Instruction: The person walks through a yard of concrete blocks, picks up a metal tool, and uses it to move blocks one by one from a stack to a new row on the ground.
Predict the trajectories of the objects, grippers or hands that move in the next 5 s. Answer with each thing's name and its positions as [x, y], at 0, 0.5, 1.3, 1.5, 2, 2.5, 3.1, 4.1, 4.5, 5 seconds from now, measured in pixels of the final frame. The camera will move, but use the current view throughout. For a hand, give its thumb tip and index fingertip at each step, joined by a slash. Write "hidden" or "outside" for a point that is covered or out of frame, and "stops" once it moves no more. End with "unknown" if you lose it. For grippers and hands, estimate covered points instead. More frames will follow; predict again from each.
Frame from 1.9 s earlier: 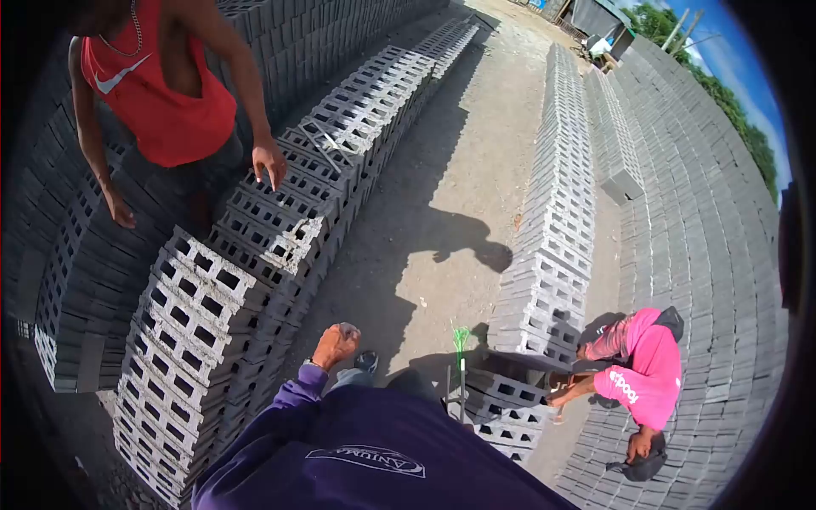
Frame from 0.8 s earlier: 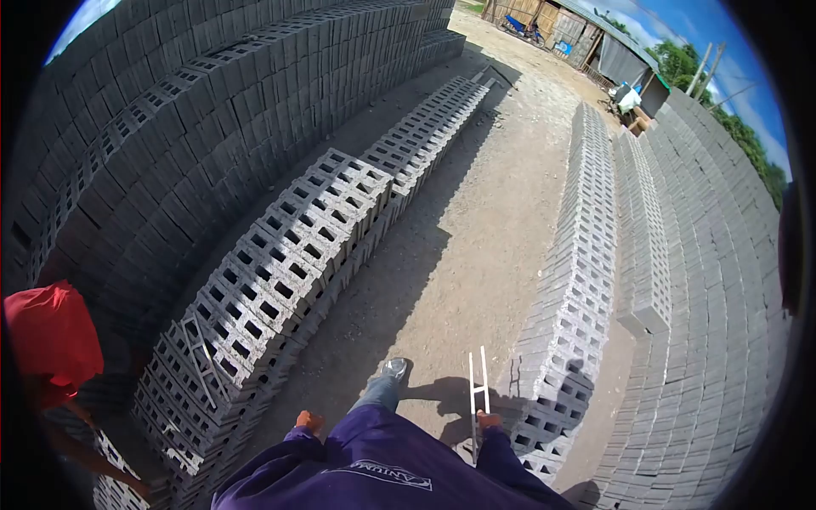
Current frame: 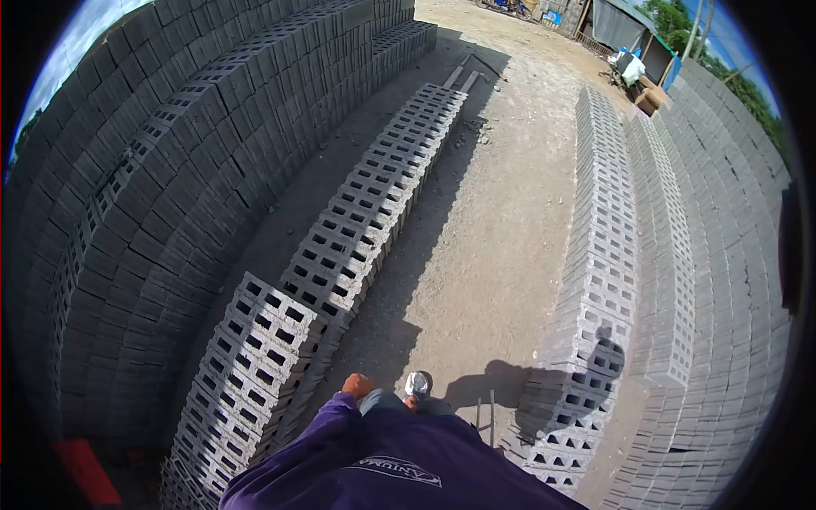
ladder-shaped metal fork tool: [486, 423] [528, 269] [548, 173] [552, 126] [546, 105] [529, 83] [464, 32] [401, 70] [397, 92] [396, 93]
left hand: [371, 386]/[365, 385] [384, 284]/[381, 293] [471, 131]/[468, 136] [477, 122]/[475, 127] [492, 78]/[491, 83] [482, 73]/[483, 76] [470, 67]/[473, 68] [427, 70]/[431, 75] [421, 88]/[431, 90] [424, 84]/[430, 86]
right hand: [477, 448]/[483, 449] [529, 293]/[530, 297] [554, 181]/[555, 185] [557, 136]/[558, 136] [554, 109]/[555, 112] [538, 84]/[539, 87] [472, 34]/[473, 36] [404, 63]/[405, 65] [405, 88]/[408, 89] [402, 90]/[405, 92]

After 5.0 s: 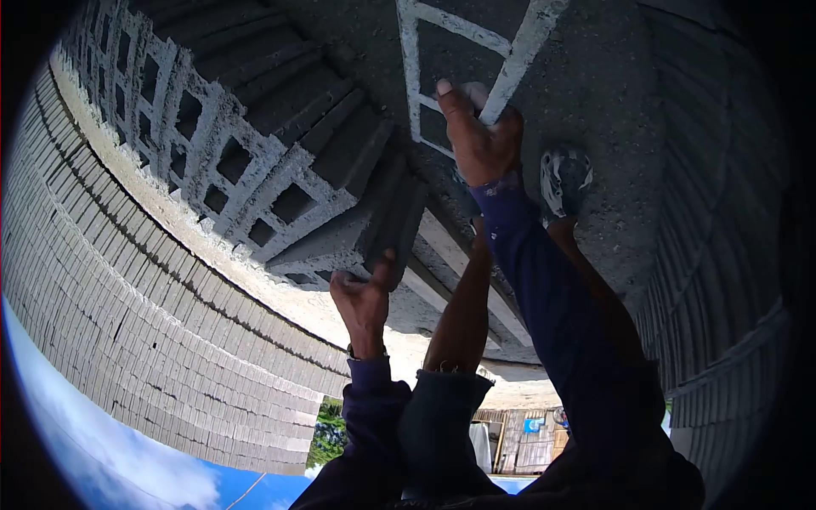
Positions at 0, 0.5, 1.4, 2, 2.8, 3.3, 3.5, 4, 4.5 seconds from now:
ladder-shaped metal fork tool: [462, 38] [447, 45] outside outside outside outside outside hidden outside
gray hollow concrete block: [347, 249] [347, 249] [361, 259] [361, 259] [361, 259] hidden hidden hidden hidden
gray hollow concrete block: [300, 227] [300, 227] [301, 208] [319, 243] [319, 243] hidden hidden hidden hidden
gray hollow concrete block: hidden hidden [225, 169] [278, 207] [244, 214] hidden hidden hidden hidden
gray hollow concrete block: hidden hidden hidden [227, 170] [215, 169] [216, 194] hidden hidden hidden
gray hollow concrete block: hidden hidden hidden hidden [180, 124] [212, 163] [221, 170] [194, 165] hidden
left hand: [390, 253]/[375, 262] [387, 246]/[374, 252] [319, 200]/[318, 221] [326, 190]/[317, 216] [261, 127]/[262, 156] [250, 132]/[249, 161] [277, 125]/[268, 159] [230, 62]/[210, 101] [197, 78]/[202, 111]
right hand: [442, 88]/[443, 113] [427, 95]/[442, 128] outside/[394, 35] [391, 20]/[407, 51] outside [296, 6]/[317, 23] outside outside outside

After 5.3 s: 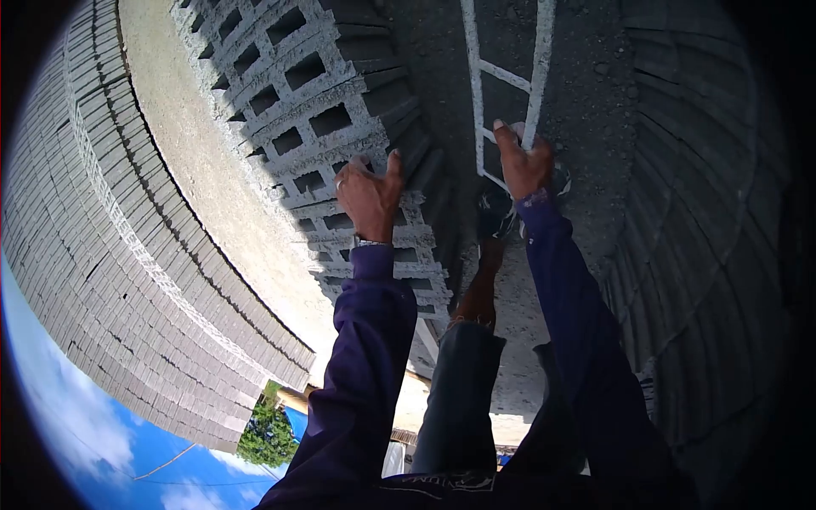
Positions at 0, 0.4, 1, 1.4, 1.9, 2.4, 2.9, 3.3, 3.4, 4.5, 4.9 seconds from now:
ladder-shaped metal fork tool: [505, 76] [484, 35] [421, 32] [507, 14] outside outside outside outside outside outside outside
gray hollow concrete block: [331, 173] [356, 212] hidden hidden hidden hidden hidden hidden hidden hidden hidden
gray hollow concrete block: [312, 127] [334, 171] [342, 169] [329, 160] hidden hidden hidden hidden hidden hidden hidden
gray hollow concrete block: hidden [318, 128] [318, 128] [318, 128] [316, 125] [309, 123] [291, 116] hidden hidden hidden hidden
left hand: [396, 157]/[364, 162] [397, 159]/[370, 175] [392, 170]/[373, 190] [379, 146]/[352, 155] [360, 114]/[345, 132] [351, 117]/[339, 138] [346, 84]/[314, 89] [351, 53]/[328, 80] [343, 58]/[325, 89] outside/[301, 20] [313, 9]/[295, 37]
right hand: [499, 124]/[501, 138] [473, 75]/[475, 96] [426, 58]/[433, 74] [486, 49]/[488, 73] [436, 6]/[441, 29] [416, 21]/[419, 39] [516, 32]/[518, 61] outside outside outside outside

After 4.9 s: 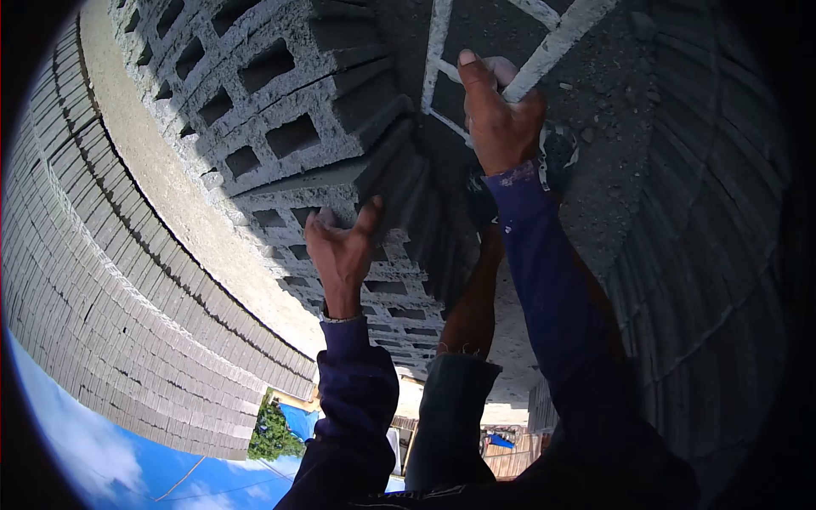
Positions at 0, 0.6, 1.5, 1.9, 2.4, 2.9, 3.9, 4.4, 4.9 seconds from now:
ladder-shaped metal fork tool: [495, 36] outside outside outside outside outside hidden outside hidden
gray hollow concrete block: [281, 143] [281, 143] [280, 142] [280, 147] [249, 129] hidden hidden hidden hidden
gray hollow concrete block: hidden hidden [253, 76] [253, 76] [246, 86] [250, 89] [204, 75] hidden hidden
gray hollow concrete block: hidden hidden hidden hidden [227, 31] [227, 31] [210, 29] [212, 21] outside
left hand: [372, 201]/[349, 224] [394, 198]/[350, 204] [339, 122]/[327, 148] [349, 130]/[327, 161] [335, 29]/[293, 62] [300, 46]/[282, 79] outside outside/[240, 29] outside
right hand: [468, 59]/[466, 87] [501, 43]/[500, 74] outside outside/[446, 15] outside outside unknown

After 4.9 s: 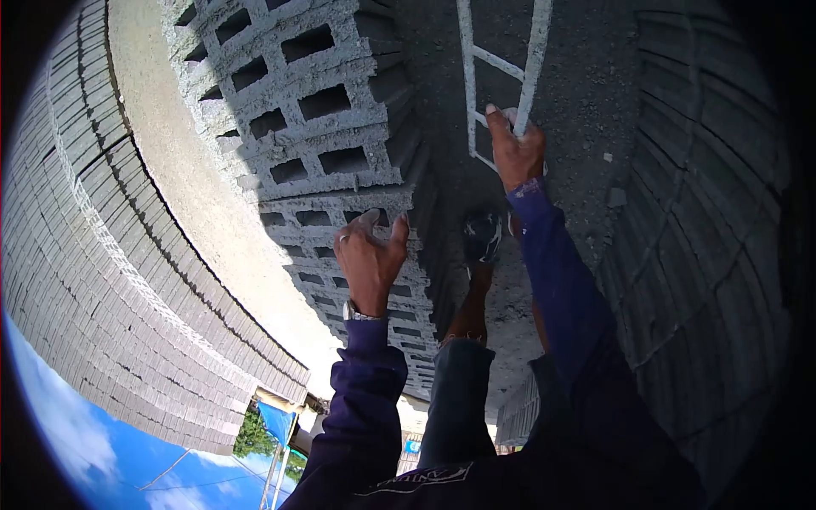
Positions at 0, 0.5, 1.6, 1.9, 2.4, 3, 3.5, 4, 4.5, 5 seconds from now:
ladder-shaped metal fork tool: [500, 66] [498, 27] [427, 67] [490, 32] [483, 39] [522, 44] outside outside outside outside
gray hollow concrete block: hidden [310, 113] [310, 113] [310, 113] [310, 113] [310, 113] [300, 113] [305, 105] [299, 84] hidden
left hand: [405, 216]/[373, 209] [395, 154]/[364, 168] [382, 170]/[340, 181] [383, 172]/[333, 183] [381, 175]/[324, 184] [383, 156]/[353, 158] [379, 86]/[353, 107] [364, 97]/[341, 117] [373, 85]/[340, 86] [365, 26]/[332, 56]
right hand: [489, 107]/[490, 123] [478, 63]/[478, 82] [436, 96]/[441, 109] [456, 56]/[453, 77] [451, 60]/[447, 81] [498, 78]/[495, 96] [485, 10]/[473, 39] [428, 1]/[423, 27] outside/[488, 21] outside

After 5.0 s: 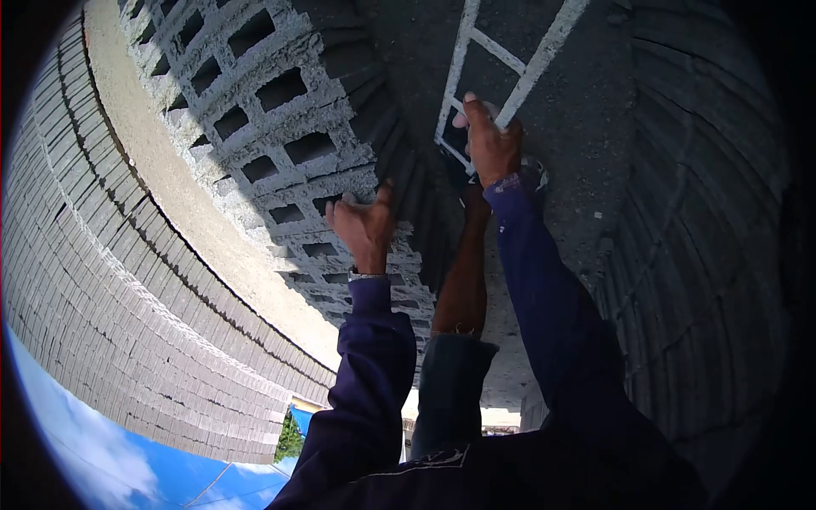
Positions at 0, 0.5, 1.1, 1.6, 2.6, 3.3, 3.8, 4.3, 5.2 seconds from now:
ladder-shaped metal fork tool: [497, 54] [412, 55] [536, 10] outside outside outside outside outside outside
gray hollow concrete block: [314, 207] [321, 207] [289, 204] hidden hidden hidden hidden hidden hidden
gray hollow concrete block: [296, 153] [296, 153] [296, 153] [292, 158] [258, 137] hidden hidden hidden hidden
gray hollow concrete block: hidden hidden hidden [268, 102] [268, 102] [267, 113] [265, 104] [229, 90] hidden
left hand: [388, 186]/[362, 204] [381, 199]/[356, 218] [361, 185]/[328, 178] [359, 138]/[335, 157] [324, 104]/[285, 113] [324, 87]/[306, 114] [348, 62]/[321, 94] outside/[280, 24] [306, 10]/[274, 41]
right hand: [470, 94]/[462, 121] [411, 90]/[412, 115] [493, 53]/[484, 87] [431, 19]/[429, 51] outside/[473, 24] outside outside outside outside

